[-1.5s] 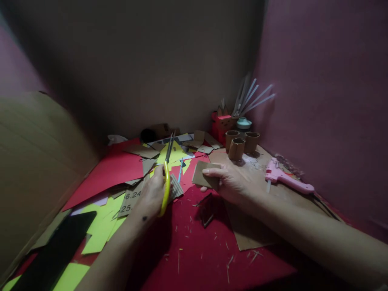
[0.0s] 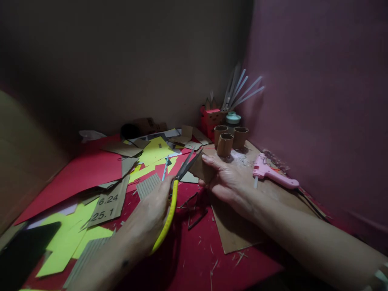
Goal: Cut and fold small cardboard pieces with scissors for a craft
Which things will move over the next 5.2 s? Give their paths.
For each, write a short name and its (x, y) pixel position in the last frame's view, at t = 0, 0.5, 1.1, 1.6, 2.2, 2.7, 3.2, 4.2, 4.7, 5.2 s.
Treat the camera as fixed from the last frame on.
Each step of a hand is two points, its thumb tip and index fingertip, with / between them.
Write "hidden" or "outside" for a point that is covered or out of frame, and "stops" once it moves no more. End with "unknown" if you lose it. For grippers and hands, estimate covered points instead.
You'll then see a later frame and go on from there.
yellow and red handled scissors: (176, 183) (180, 187) (180, 189) (164, 177) (160, 176) (169, 179) (179, 186) (159, 175) (152, 177) (154, 174)
small brown cardboard piece: (201, 167) (202, 169) (202, 170) (202, 171) (201, 172) (199, 174) (205, 165) (203, 168) (184, 191) (189, 179)
left hand: (178, 197)/(185, 183) (181, 209)/(186, 196) (177, 210)/(178, 206) (171, 188)/(172, 186) (180, 188)/(174, 177) (179, 192)/(179, 187) (174, 207)/(177, 181) (178, 185)/(172, 178) (182, 189)/(175, 188) (183, 188)/(170, 170)
right hand: (201, 157)/(204, 156) (201, 158)/(203, 158) (200, 160)/(204, 159) (200, 159)/(204, 160) (200, 160)/(201, 160) (199, 162)/(200, 162) (206, 154)/(208, 152) (201, 158)/(204, 160) (187, 214)/(172, 180) (191, 183)/(189, 175)

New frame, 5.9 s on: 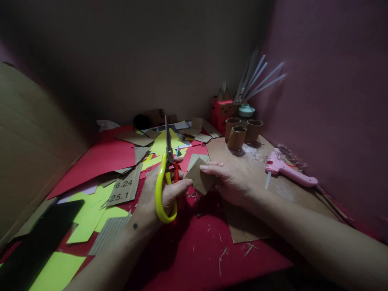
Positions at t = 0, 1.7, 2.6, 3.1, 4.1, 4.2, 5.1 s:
yellow and red handled scissors: (167, 162) (186, 176) (186, 177) (169, 161) (157, 164) (159, 164) (177, 165)
small brown cardboard piece: (199, 175) (211, 161) (210, 163) (209, 164) (193, 166) (194, 167) (205, 182)
left hand: (192, 179)/(180, 159) (186, 191)/(190, 188) (184, 196)/(189, 191) (176, 176)/(175, 170) (189, 171)/(176, 155) unknown
right hand: (200, 169)/(199, 174) (208, 153)/(202, 155) (207, 156)/(203, 157) (207, 155)/(205, 157) (196, 174)/(191, 173) (198, 170)/(195, 173) (197, 176)/(197, 176)

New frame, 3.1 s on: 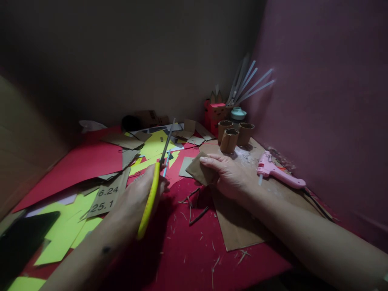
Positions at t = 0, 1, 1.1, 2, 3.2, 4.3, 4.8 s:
yellow and red handled scissors: (159, 167) (146, 170) (148, 170) (167, 171) (182, 181) (181, 185) (158, 171)
small brown cardboard piece: (201, 169) (184, 171) (186, 172) (197, 189) (205, 169) (204, 171) (201, 176)
left hand: (167, 182)/(166, 176) (180, 177)/(168, 160) unknown
right hand: (200, 160)/(198, 162) (188, 180)/(183, 179) (190, 175)/(188, 178) (189, 182)/(189, 182) (201, 163)/(196, 159) (201, 165)/(198, 161) (199, 168)/(200, 169)

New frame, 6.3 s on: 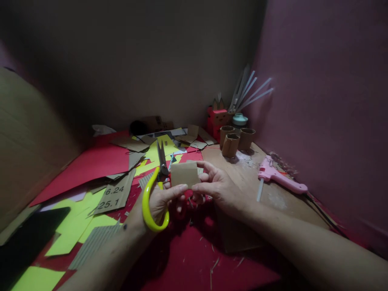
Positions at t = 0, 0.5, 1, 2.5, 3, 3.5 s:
yellow and red handled scissors: hidden (167, 173) (159, 169) (154, 173) (157, 162) hidden
small brown cardboard piece: (184, 175) (186, 174) (191, 186) (190, 189) (197, 182) (202, 178)
right hand: (193, 192)/(187, 168) (191, 189)/(190, 190) (200, 197)/(191, 203) (186, 188)/(178, 195) (194, 178)/(195, 188) (197, 174)/(195, 182)

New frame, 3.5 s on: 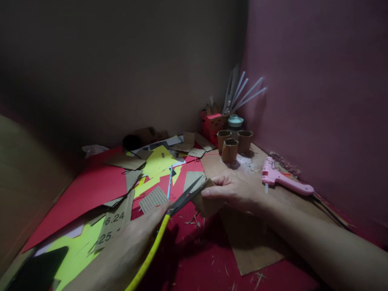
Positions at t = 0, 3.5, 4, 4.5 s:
small brown cardboard piece: (207, 199) (205, 205) (206, 209) (203, 206)
right hand: (201, 195)/(200, 203) (201, 204)/(193, 204) (202, 208)/(194, 208) (199, 204)/(197, 209)

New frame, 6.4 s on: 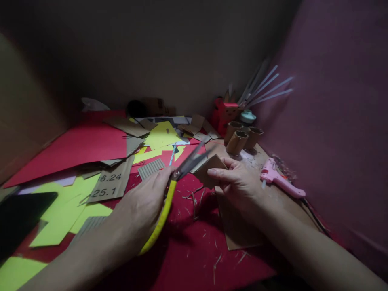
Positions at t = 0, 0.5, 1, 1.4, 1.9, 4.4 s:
small brown cardboard piece: (209, 171) (217, 163) (214, 167) (215, 165) (215, 166) (210, 175)
left hand: (170, 194)/(179, 174) (169, 196)/(178, 179) (167, 199)/(174, 189) (167, 196)/(175, 179) (165, 200)/(176, 181) unknown
right hand: (208, 173)/(209, 166) (212, 165)/(214, 157) (212, 166)/(212, 158) (213, 164)/(212, 154) (212, 165)/(212, 157) (204, 175)/(205, 167)

